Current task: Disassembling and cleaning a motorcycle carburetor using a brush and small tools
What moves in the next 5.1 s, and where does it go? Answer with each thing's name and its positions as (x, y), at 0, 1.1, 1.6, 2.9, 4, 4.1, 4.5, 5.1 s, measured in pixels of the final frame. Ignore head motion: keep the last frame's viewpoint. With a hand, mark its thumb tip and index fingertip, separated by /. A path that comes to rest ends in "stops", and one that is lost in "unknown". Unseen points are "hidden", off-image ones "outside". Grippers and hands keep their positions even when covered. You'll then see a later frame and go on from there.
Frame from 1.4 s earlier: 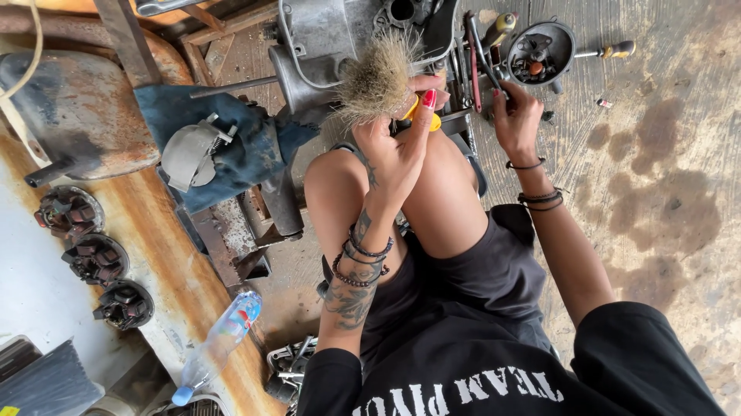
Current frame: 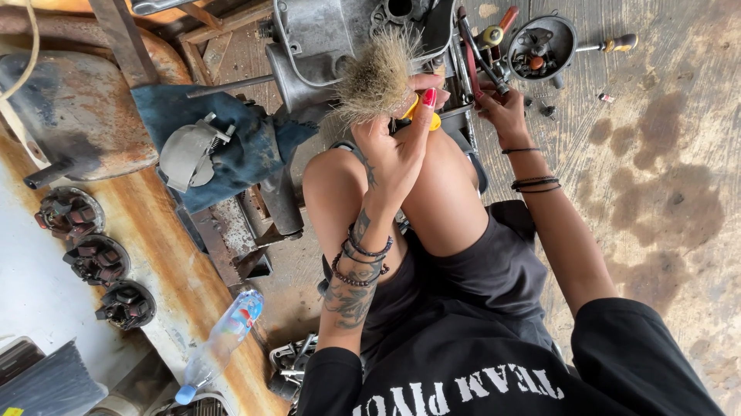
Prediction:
yellow-handled bristle brush: (391, 89) (556, 45) (531, 46) (620, 37) (599, 74) (597, 75) (612, 43) (528, 43)
left hand: (430, 96)/(428, 87) (469, 119)/(471, 84) (470, 123)/(477, 92) (463, 120)/(475, 97) (472, 132)/(475, 107) (471, 133)/(475, 107) (453, 108)/(454, 98) (446, 102)/(451, 96)
right hand: (478, 95)/(479, 88) (563, 26)/(571, 26) (528, 33)/(541, 36) (709, 8)/outside (711, 50)/outside (698, 45)/(729, 16) (692, 29)/outside (534, 29)/(543, 29)

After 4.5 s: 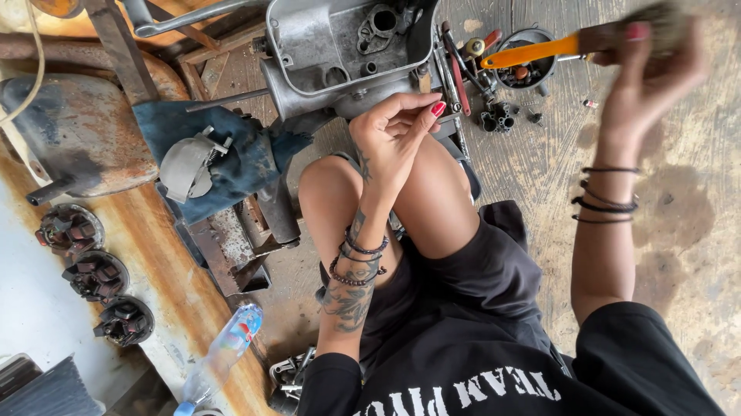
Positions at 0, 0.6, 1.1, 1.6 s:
yellow-handled bristle brush: (585, 43) (508, 48) (490, 59) (499, 52)
right hand: (655, 26)/(710, 20) (512, 34)/(521, 34) (524, 60)/(532, 57) (507, 53)/(511, 55)

